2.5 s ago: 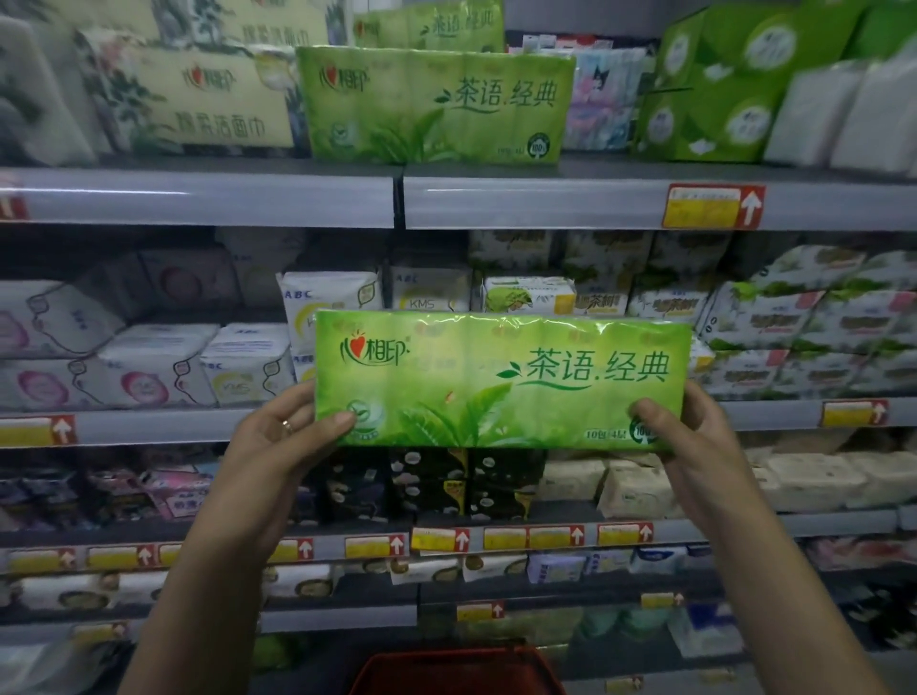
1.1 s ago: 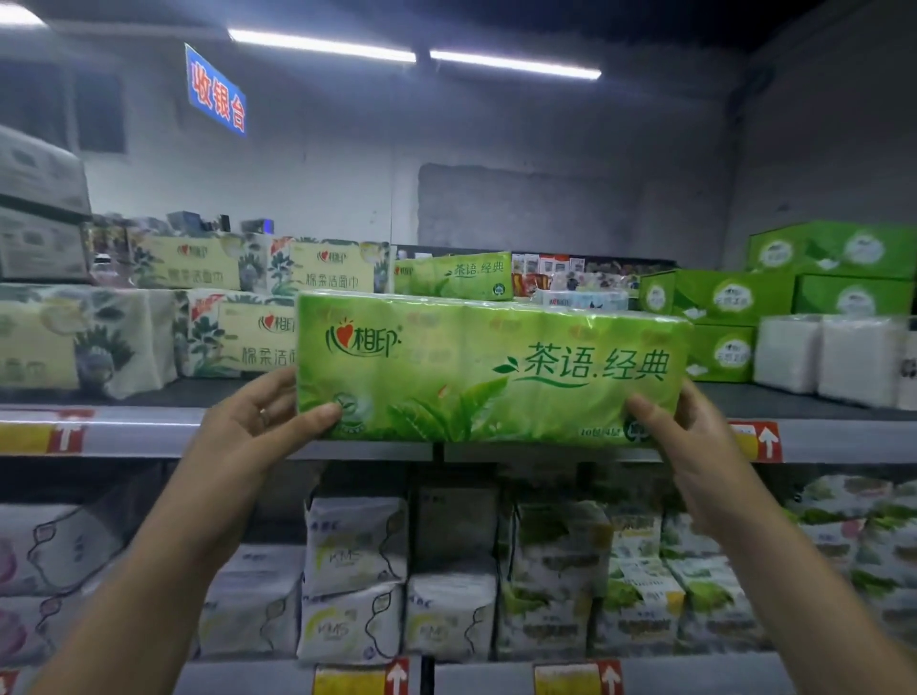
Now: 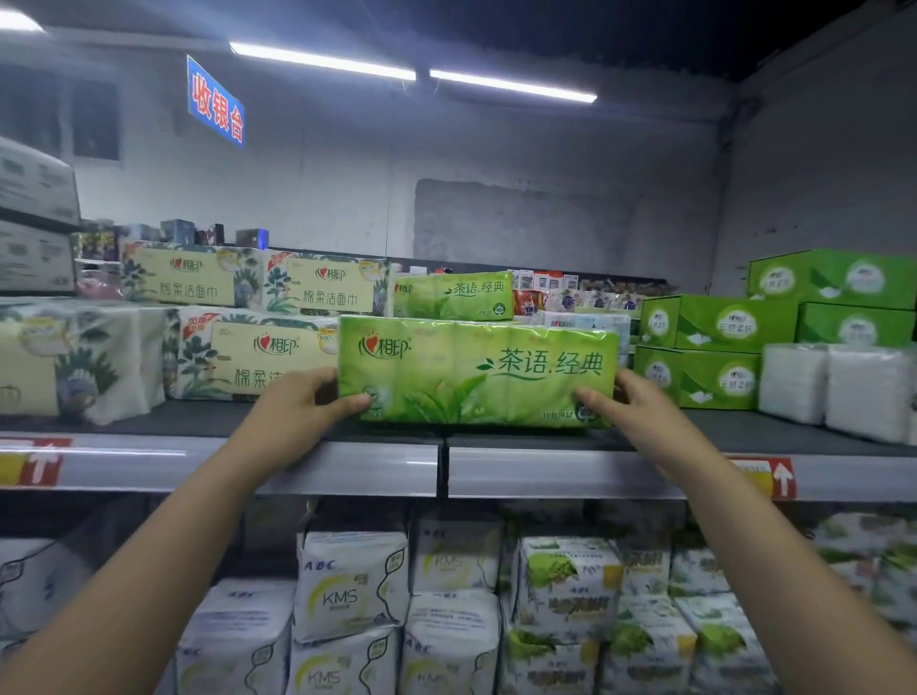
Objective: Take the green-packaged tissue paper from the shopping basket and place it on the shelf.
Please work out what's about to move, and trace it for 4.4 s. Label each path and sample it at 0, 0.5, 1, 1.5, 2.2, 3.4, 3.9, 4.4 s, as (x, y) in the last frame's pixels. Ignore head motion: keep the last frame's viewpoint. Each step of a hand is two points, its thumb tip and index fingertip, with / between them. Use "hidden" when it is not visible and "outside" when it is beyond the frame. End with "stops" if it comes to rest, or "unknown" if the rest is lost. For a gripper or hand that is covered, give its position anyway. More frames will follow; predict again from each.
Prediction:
left hand: (369, 398)/(373, 388) (372, 404)/(357, 398) (383, 387)/(332, 333) (373, 373)/(328, 331) (370, 481)/(358, 427) (405, 693)/(388, 630) outside outside
right hand: (570, 388)/(571, 372) (556, 398)/(560, 382) (593, 363)/(607, 344) (652, 349)/(618, 329) (733, 482)/(678, 432) outside/(674, 644) outside outside

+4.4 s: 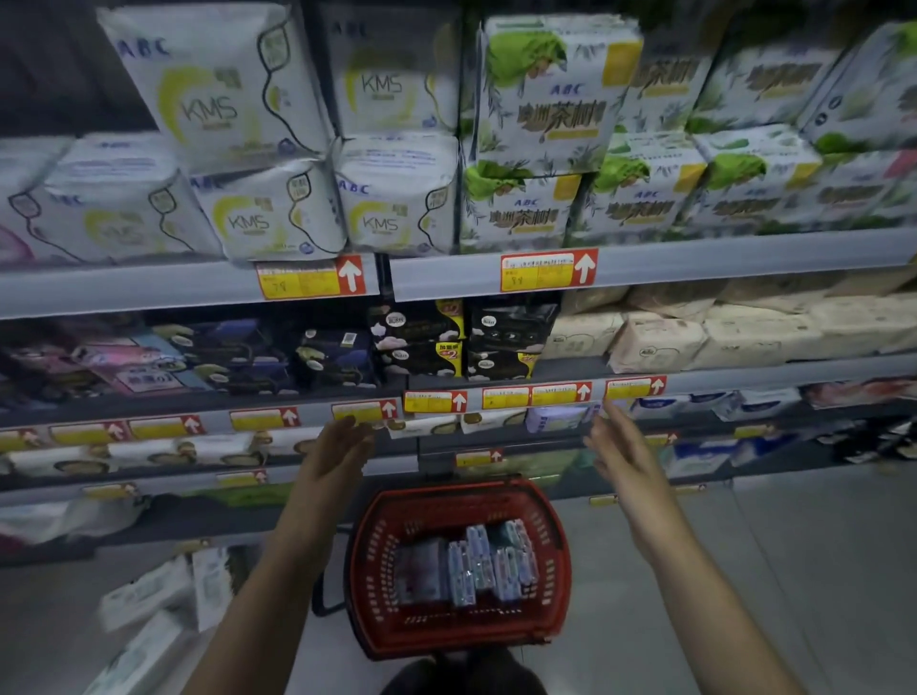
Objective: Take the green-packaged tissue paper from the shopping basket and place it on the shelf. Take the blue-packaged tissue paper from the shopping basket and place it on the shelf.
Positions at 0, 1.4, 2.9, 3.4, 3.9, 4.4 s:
blue Sanrio tissue pack: (420, 570) (420, 570) (414, 562) (412, 563) (414, 552) (432, 562)
left hand: (380, 437)/(367, 414) (372, 551)/(374, 541) (391, 569)/(388, 559) (391, 570)/(389, 560) (395, 565)/(393, 565) (409, 574)/(413, 573)
right hand: (592, 426)/(598, 396) (476, 546)/(484, 534) (428, 581)/(434, 570) (417, 580)/(443, 560) (432, 569)/(441, 555) (460, 584)/(456, 566)

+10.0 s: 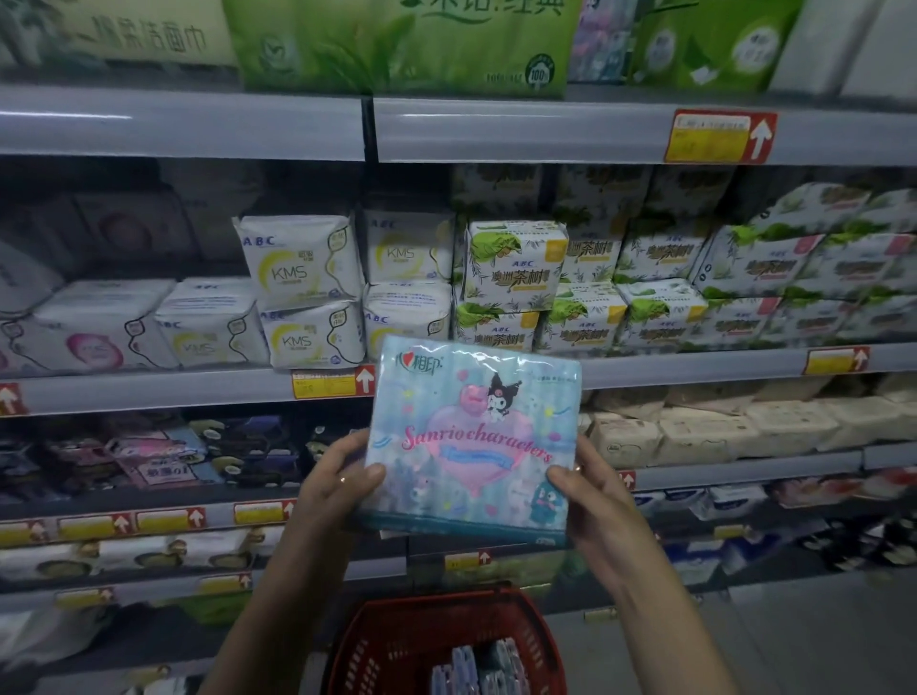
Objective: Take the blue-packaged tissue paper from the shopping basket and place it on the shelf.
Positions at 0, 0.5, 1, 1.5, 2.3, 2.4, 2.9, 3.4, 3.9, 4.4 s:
blue Sanrio tissue pack: (471, 438) (468, 444) (516, 434) (659, 379) (719, 306) (723, 289) (817, 156) outside outside outside
left hand: (397, 463)/(390, 438) (386, 459)/(402, 432) (448, 430)/(454, 417) (630, 381)/(601, 369) (751, 304)/(656, 278) (751, 279)/(658, 256) (819, 131)/(723, 118) outside outside outside
right hand: (545, 485)/(530, 424) (542, 483)/(537, 414) (596, 473)/(586, 412) (747, 400)/(727, 355) (820, 329)/(778, 270) (825, 316)/(782, 256) (916, 206)/(893, 132) outside/(895, 2) outside outside

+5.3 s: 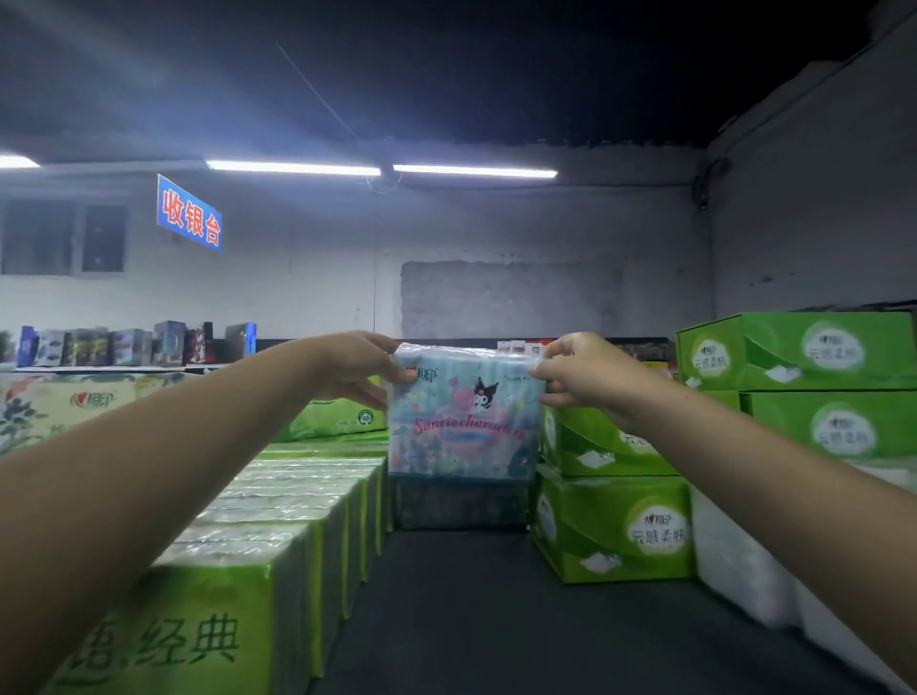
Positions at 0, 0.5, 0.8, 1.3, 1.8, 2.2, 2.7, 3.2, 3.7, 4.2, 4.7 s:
blue Sanrio tissue pack: (464, 414) (460, 456) (459, 474) (460, 481) stops
left hand: (413, 383)/(418, 368) (420, 411)/(406, 405) (420, 429)/(406, 416) (416, 442)/(397, 412) (414, 433)/(400, 396) (422, 408)/(413, 375) (388, 413)/(394, 381) (323, 485)/(335, 407) (159, 529)/(207, 448) outside/(50, 594) outside
right hand: (522, 372)/(531, 370) (496, 401)/(507, 394) (495, 427)/(505, 425) (509, 438)/(507, 415) (518, 439)/(509, 401) (524, 449)/(516, 413) (560, 447)/(555, 409) (609, 463)/(604, 419) (667, 510)/(646, 430) (572, 629)/(557, 537) (401, 669)/(413, 584)

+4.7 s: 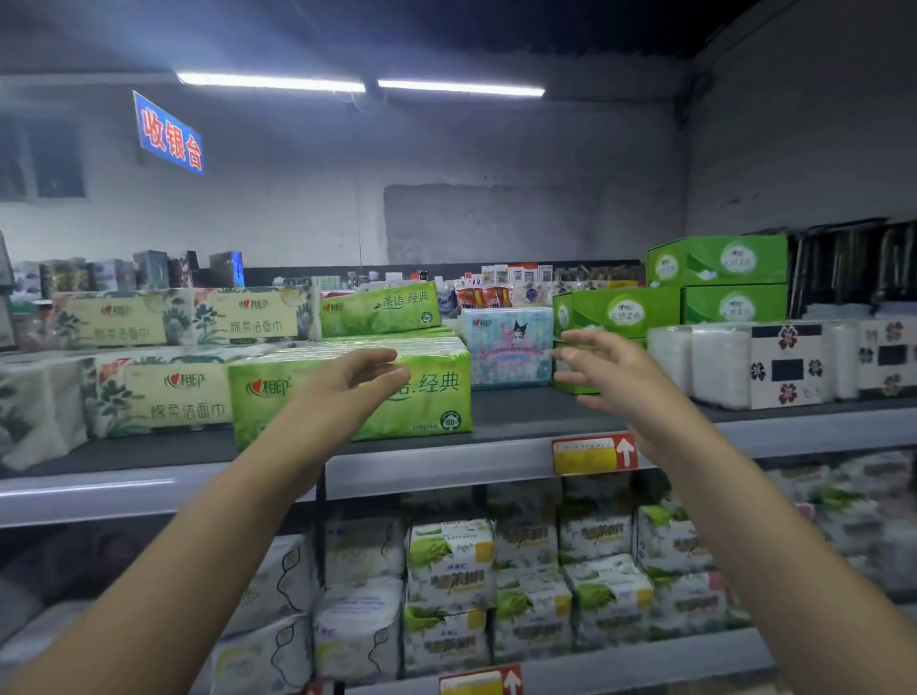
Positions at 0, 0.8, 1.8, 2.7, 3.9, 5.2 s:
left hand: (410, 367)/(403, 350) (457, 465)/(456, 443) outside outside outside outside
right hand: (562, 344)/(556, 332) (599, 432)/(586, 426) outside outside outside outside

